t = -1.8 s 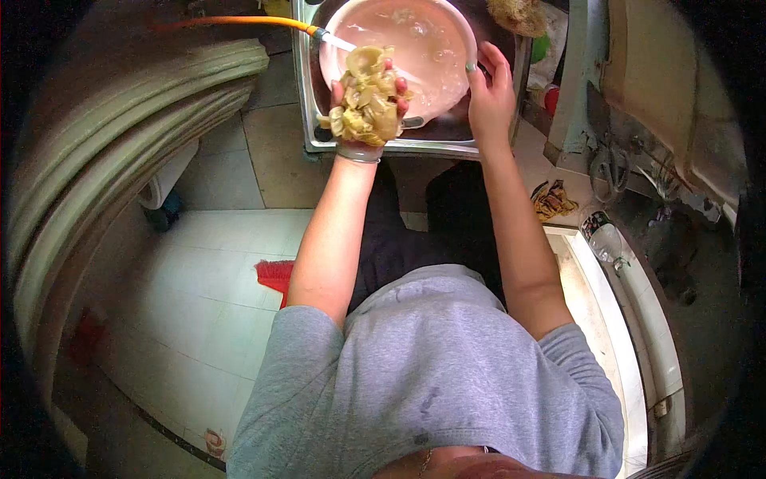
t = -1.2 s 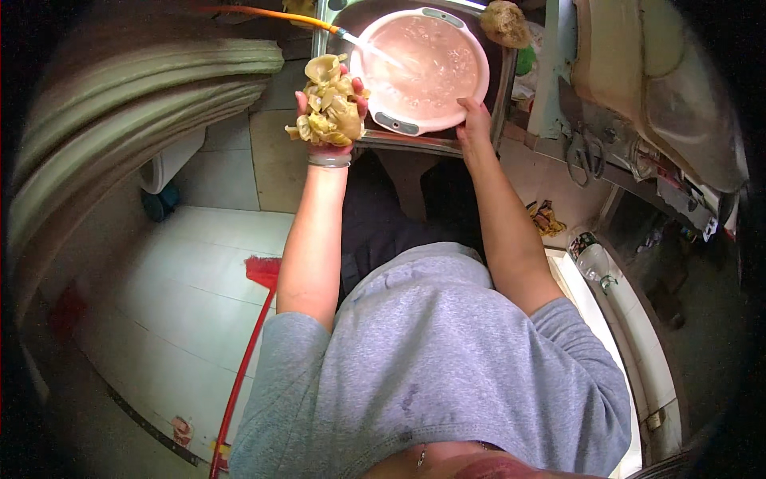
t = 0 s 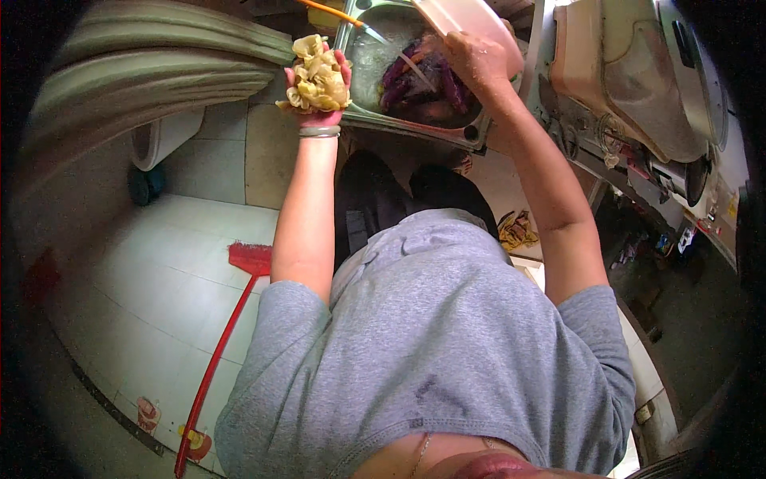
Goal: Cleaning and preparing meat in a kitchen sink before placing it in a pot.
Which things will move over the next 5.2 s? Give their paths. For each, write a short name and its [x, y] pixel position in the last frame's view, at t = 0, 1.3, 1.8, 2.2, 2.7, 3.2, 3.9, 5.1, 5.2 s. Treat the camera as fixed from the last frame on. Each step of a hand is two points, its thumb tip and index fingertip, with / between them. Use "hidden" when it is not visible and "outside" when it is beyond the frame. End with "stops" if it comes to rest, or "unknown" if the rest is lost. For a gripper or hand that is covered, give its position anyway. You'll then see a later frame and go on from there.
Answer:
pink plastic basin: [473, 29] [386, 86] [393, 85] stops
bunch of pale meat pieces: [316, 77] [357, 84] [376, 74] [374, 64] [374, 77] [372, 74] [375, 79] [380, 87] [379, 87]
left hand: [282, 72]/[315, 45] [349, 67]/[356, 66] [354, 67]/[356, 65] [356, 54]/[373, 56] [369, 60]/[385, 64] [363, 62]/[372, 64] [358, 74]/[361, 70] stops
right hand: [444, 43]/[455, 46] [437, 84]/[445, 90] [395, 68]/[411, 61] [350, 77]/[361, 83] [375, 55]/[379, 67] [382, 50]/[385, 55] [379, 82]/[394, 63] [374, 72]/[376, 62] [374, 73]/[375, 64]

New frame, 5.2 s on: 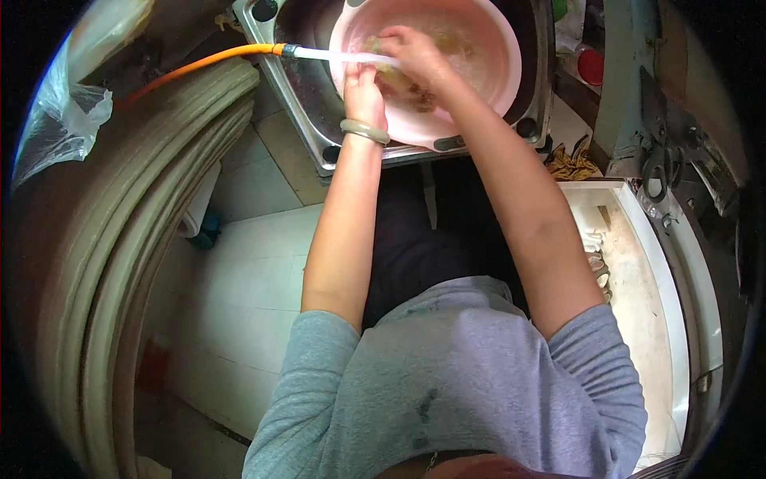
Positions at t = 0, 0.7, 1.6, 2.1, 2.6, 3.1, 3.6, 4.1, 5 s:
bunch of pale meat pieces: [407, 66] [410, 78] [421, 62] [422, 74] [412, 66] [402, 56] [421, 64] [417, 73] [419, 66]
left hand: [372, 63]/[366, 51] [389, 71]/[390, 44] [409, 62]/[409, 47] [426, 72]/[427, 68] [385, 67]/[387, 65] [381, 50]/[383, 44] [395, 56]/[399, 59] [396, 59]/[412, 64] [381, 66]/[392, 63]
right hand: [392, 48]/[388, 34] [434, 48]/[438, 26] [454, 49]/[446, 41] [439, 79]/[437, 66] [452, 111]/[447, 102] [406, 49]/[402, 35] [451, 43]/[446, 39] [435, 50]/[428, 48] [455, 56]/[452, 46]

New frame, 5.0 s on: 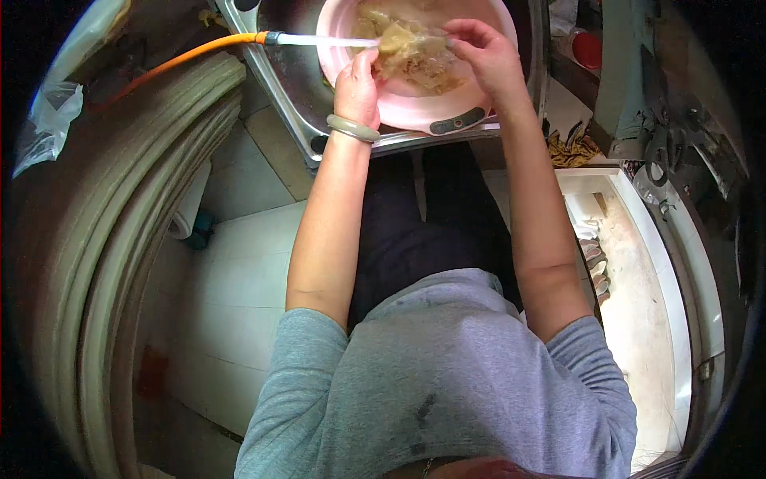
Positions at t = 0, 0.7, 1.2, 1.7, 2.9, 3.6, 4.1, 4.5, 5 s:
bunch of pale meat pieces: [409, 50] [409, 50] [406, 58] [406, 57] [407, 62] [403, 54] [385, 43] [415, 49] [406, 53]
left hand: [369, 51]/[381, 49] [392, 45]/[395, 38] [395, 51]/[400, 40] [412, 66]/[405, 69] [411, 64]/[409, 65] [374, 49]/[365, 44] [366, 45]/[368, 37] [396, 55]/[395, 47] [405, 67]/[397, 65]
right hand: [447, 39]/[443, 28] [438, 56]/[421, 44] [421, 65]/[412, 44] [420, 72]/[426, 62] [411, 95]/[425, 92] [440, 75]/[448, 65] [391, 44]/[388, 25] [444, 34]/[438, 29] [417, 41]/[420, 31]

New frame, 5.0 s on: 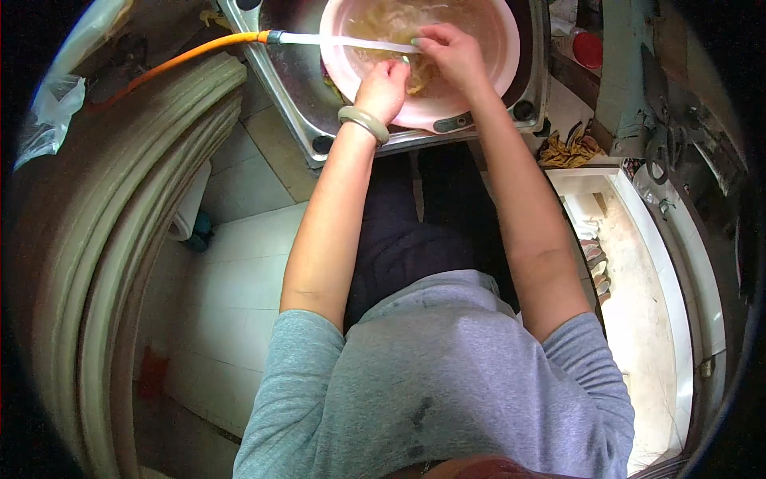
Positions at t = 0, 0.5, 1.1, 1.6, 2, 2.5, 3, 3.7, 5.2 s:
bunch of pale meat pieces: [407, 53] [409, 54] [409, 42] [406, 52] [415, 53] [419, 56] [415, 56] [419, 71] [415, 64]
left hand: [406, 67]/[398, 65] [397, 35]/[400, 35] [420, 72]/[412, 63] [387, 46]/[378, 37] [392, 54]/[392, 45] [401, 35]/[387, 32] [408, 58]/[418, 57] [381, 33]/[392, 29] [388, 34]/[393, 34]
right hand: [418, 41]/[421, 31] [412, 71]/[411, 69] [452, 33]/[453, 21] [417, 36]/[414, 30] [440, 48]/[436, 40] [439, 21]/[443, 14] [442, 41]/[438, 15] [415, 27]/[411, 31] [404, 24]/[408, 17]

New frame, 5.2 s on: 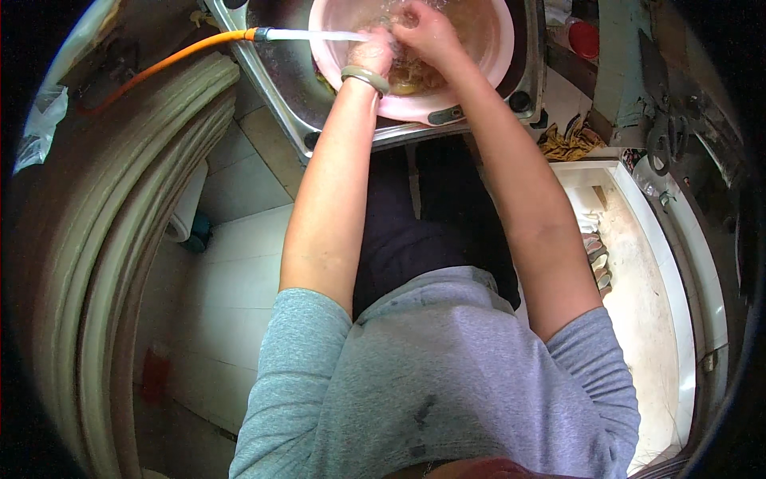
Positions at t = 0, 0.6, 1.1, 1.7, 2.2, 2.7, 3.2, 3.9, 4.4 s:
bunch of pale meat pieces: [408, 57] [403, 57] [410, 64] [408, 50] [401, 48] [416, 50] [400, 41] [411, 38] [418, 46]
left hand: [381, 28]/[386, 28] [381, 21]/[386, 17] [389, 27]/[387, 21] [395, 48]/[386, 39] [372, 33]/[391, 37] [408, 48]/[396, 35] [393, 41]/[412, 45] [395, 28]/[375, 20] [378, 33]/[402, 30]
right hand: [396, 18]/[400, 10] [389, 23]/[386, 17] [399, 17]/[396, 16] [424, 57]/[422, 34] [434, 26]/[436, 22] [427, 50]/[416, 39] [395, 68]/[399, 82] [434, 14]/[434, 5] [445, 31]/[446, 19]

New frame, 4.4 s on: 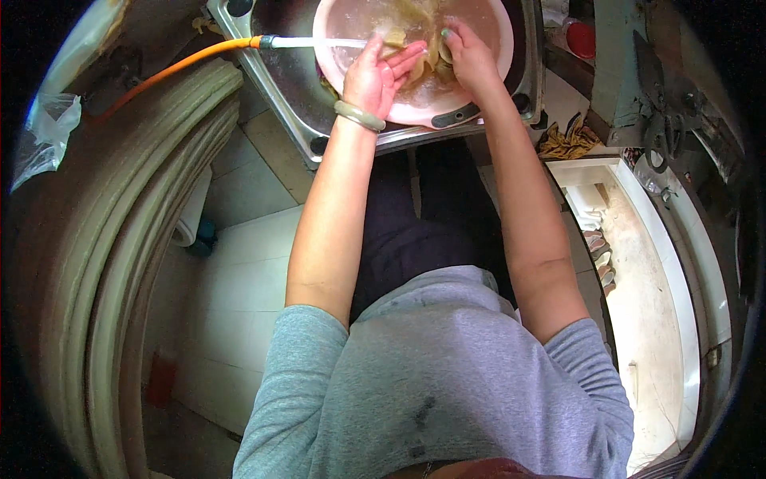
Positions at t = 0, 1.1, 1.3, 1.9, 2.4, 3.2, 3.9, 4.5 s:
bunch of pale meat pieces: [419, 50] [422, 59] [420, 59] [410, 62] [425, 63] [419, 60] [428, 57] [423, 65]
left hand: [380, 39]/[404, 35] [409, 45]/[409, 40] [402, 44]/[400, 37] [392, 64]/[387, 40] [419, 78]/[417, 56] [407, 57]/[404, 50] [388, 30]/[386, 16] [390, 46]/[394, 50]
right hand: [445, 35]/[446, 22] [440, 68]/[436, 48] [442, 70]/[438, 47] [428, 60]/[424, 49] [441, 52]/[434, 42] [425, 49]/[421, 38] outside [415, 36]/[416, 37]

